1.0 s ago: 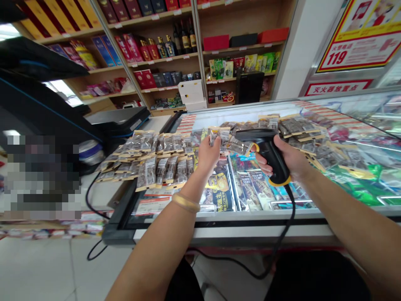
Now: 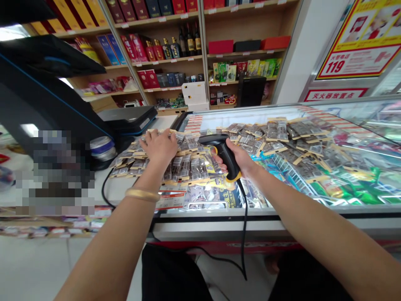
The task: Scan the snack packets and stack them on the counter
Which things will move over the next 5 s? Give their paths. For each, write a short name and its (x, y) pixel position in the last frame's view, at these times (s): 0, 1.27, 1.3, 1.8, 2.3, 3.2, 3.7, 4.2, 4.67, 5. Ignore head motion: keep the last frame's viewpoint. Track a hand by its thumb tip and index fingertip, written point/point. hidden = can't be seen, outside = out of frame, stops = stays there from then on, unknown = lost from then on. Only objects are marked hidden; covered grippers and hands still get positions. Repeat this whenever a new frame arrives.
black and yellow barcode scanner: (223, 152) (265, 146) (264, 146) (261, 151) (260, 150) (306, 148) (299, 151) (298, 158) (297, 159) (298, 155)
clear snack packet with tan edges: (172, 137) (162, 196) stops
clear snack packet with tan edges: hidden hidden hidden hidden hidden (247, 143) (251, 149) (246, 136) (246, 137) (237, 129)
left hand: (173, 134)/(170, 130) (154, 166)/(150, 152) (160, 172)/(151, 157) (175, 175)/(165, 155) (176, 170)/(172, 152) (243, 145)/(237, 142) (249, 147)/(246, 150) (243, 143)/(241, 134) (240, 144)/(239, 134) (228, 139)/(231, 126)
right hand: (223, 134)/(214, 151) (270, 127)/(253, 144) (269, 127)/(253, 144) (263, 132)/(248, 148) (262, 132)/(248, 147) (312, 129)/(292, 144) (305, 132)/(288, 147) (301, 141)/(283, 156) (301, 144)/(283, 157) (304, 140)/(283, 154)

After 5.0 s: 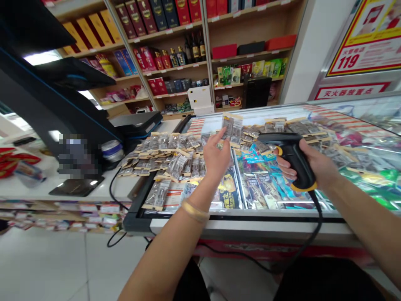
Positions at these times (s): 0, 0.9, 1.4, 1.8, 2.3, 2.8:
black and yellow barcode scanner: (292, 156) (229, 155) (309, 141) (304, 142) (305, 144) (300, 150)
clear snack packet with tan edges: (232, 130) (166, 136) stops
clear snack packet with tan edges: hidden hidden (265, 145) (265, 145) (258, 154) (237, 136)
left hand: (224, 140)/(227, 128) (174, 137)/(167, 126) (257, 146)/(251, 140) (262, 145)/(253, 140) (257, 152)/(256, 151) (239, 139)/(237, 140)
right hand: (298, 140)/(278, 155) (230, 136)/(218, 151) (320, 119)/(297, 135) (312, 123)/(290, 137) (313, 124)/(290, 141) (304, 130)/(286, 147)

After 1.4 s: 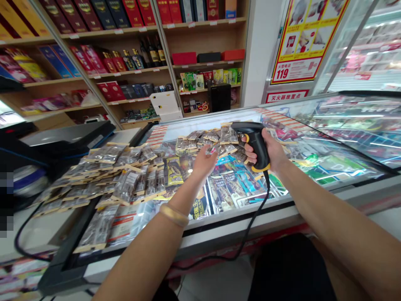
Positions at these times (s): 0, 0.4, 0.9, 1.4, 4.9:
black and yellow barcode scanner: (255, 142) (252, 144) (252, 146) (248, 151) (190, 155)
clear snack packet with tan edges: (224, 150) (224, 150) (218, 159) (195, 145) hidden
left hand: (217, 151)/(212, 146) (220, 150)/(214, 145) (217, 158)/(216, 157) (199, 147)/(197, 148) (62, 154)/(74, 159)
right hand: (259, 123)/(246, 138) (255, 127)/(241, 140) (254, 128)/(241, 144) (248, 134)/(239, 150) (189, 135)/(179, 152)

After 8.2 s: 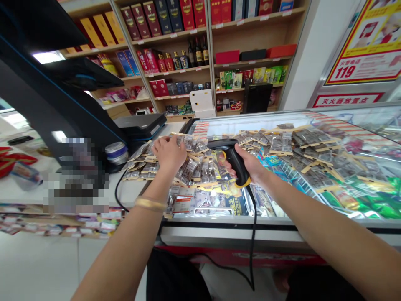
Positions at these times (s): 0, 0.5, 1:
black and yellow barcode scanner: (233, 158) (284, 144) (295, 152)
left hand: (181, 144)/(179, 138) (226, 139)/(225, 131) (243, 143)/(238, 138)
right hand: (230, 141)/(222, 156) (288, 125)/(271, 140) (299, 132)/(281, 145)

